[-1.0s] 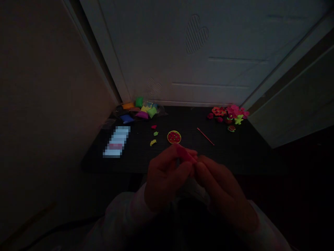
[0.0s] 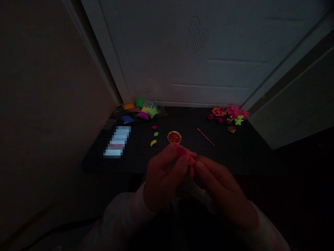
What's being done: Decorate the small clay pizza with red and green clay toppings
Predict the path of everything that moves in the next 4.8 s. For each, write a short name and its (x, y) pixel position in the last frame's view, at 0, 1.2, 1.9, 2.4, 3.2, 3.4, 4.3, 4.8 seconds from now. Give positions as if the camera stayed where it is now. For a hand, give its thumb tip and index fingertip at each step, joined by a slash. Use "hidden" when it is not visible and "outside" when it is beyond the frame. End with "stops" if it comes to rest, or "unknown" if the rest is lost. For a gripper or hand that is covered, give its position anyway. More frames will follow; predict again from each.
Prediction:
left hand: (187, 158)/(199, 164) (187, 159)/(198, 159) (187, 160)/(198, 162) (188, 160)/(197, 162) (183, 149)/(189, 153) (181, 149)/(190, 154) (175, 146)/(188, 153) (172, 149)/(190, 151)
right hand: (195, 165)/(192, 182) (195, 164)/(190, 180) (195, 164)/(191, 179) (195, 166)/(197, 184) (191, 170)/(182, 170) (192, 168)/(182, 172) (192, 168)/(190, 183) (193, 168)/(190, 184)

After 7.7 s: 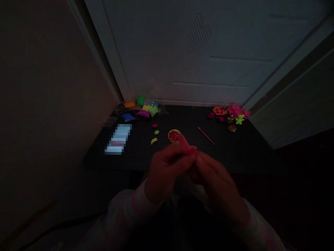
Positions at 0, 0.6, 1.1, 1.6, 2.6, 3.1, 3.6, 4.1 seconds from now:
pink plastic clay knife: (185, 146) (190, 150) (184, 147) (199, 150) (198, 145) stops
small red clay piece: (192, 150) (193, 149) (198, 154) (208, 157) (205, 164) (201, 166) (198, 167) (178, 158)
left hand: (194, 157)/(195, 149) (188, 158)/(197, 148) (188, 152)/(188, 143) (207, 148)/(205, 146) (203, 168)/(205, 165) (200, 166)/(200, 165) (197, 167)/(197, 165) (177, 156)/(177, 155)
right hand: (194, 158)/(183, 166) (189, 156)/(191, 153) (196, 155)/(197, 151) (206, 159)/(209, 154) (204, 168)/(203, 163) (200, 170)/(199, 165) (202, 173)/(201, 166) (196, 159)/(192, 154)

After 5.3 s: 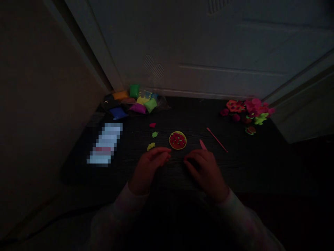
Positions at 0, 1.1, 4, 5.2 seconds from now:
left hand: (168, 152)/(170, 150) (163, 138)/(161, 137) (157, 133)/(155, 129) (144, 155)/(158, 158)
right hand: (186, 163)/(185, 159) (194, 163)/(192, 156) unknown

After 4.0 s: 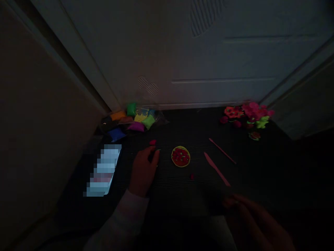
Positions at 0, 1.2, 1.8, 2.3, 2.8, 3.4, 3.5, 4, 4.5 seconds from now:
left hand: (158, 152)/(156, 147) (146, 183)/(162, 185) (158, 181)/(166, 181) (160, 184)/(168, 183) stops

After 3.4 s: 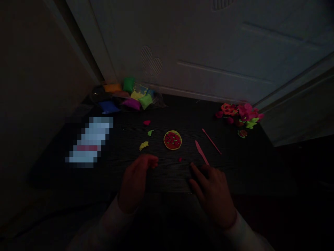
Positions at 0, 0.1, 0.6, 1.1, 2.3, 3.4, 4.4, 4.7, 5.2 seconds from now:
tiny green clay piece: hidden hidden hidden hidden (191, 167) (189, 177) (191, 183) (189, 180) (188, 179)
left hand: (149, 160)/(157, 160) (148, 161)/(158, 161) (148, 161)/(158, 161) (147, 159)/(157, 161) (148, 158)/(157, 161) (186, 179)/(191, 177) (185, 176)/(186, 179) (184, 177)/(186, 182) (185, 182)/(188, 185)
right hand: (190, 180)/(189, 165) (189, 182)/(188, 166) (189, 180)/(188, 165) (189, 180)/(190, 163) (193, 180)/(191, 168) (198, 189)/(190, 180) (193, 186)/(190, 182) (192, 184)/(188, 181) (191, 184)/(187, 179)

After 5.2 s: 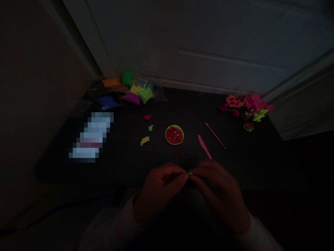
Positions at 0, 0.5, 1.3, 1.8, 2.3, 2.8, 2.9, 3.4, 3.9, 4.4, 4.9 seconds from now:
tiny green clay piece: (190, 174) (189, 174) (190, 176) (189, 174) (188, 172) (186, 171) (185, 171) stops
left hand: (187, 177)/(190, 180) (187, 176)/(189, 178) (190, 176)/(191, 177) (190, 178)/(191, 175) (187, 178)/(188, 170) (185, 175)/(184, 164) (183, 174)/(182, 164) (182, 174)/(180, 163) (181, 174)/(178, 161) (182, 175)/(179, 161) (180, 173)/(177, 161)
right hand: (193, 179)/(189, 174) (194, 179)/(188, 173) (194, 179)/(189, 175) (193, 178)/(188, 175) (192, 177)/(188, 173) (188, 175)/(187, 174) (188, 175)/(186, 174) (185, 174)/(186, 174) (183, 176)/(185, 173) (186, 179)/(185, 179) (186, 177)/(183, 178)

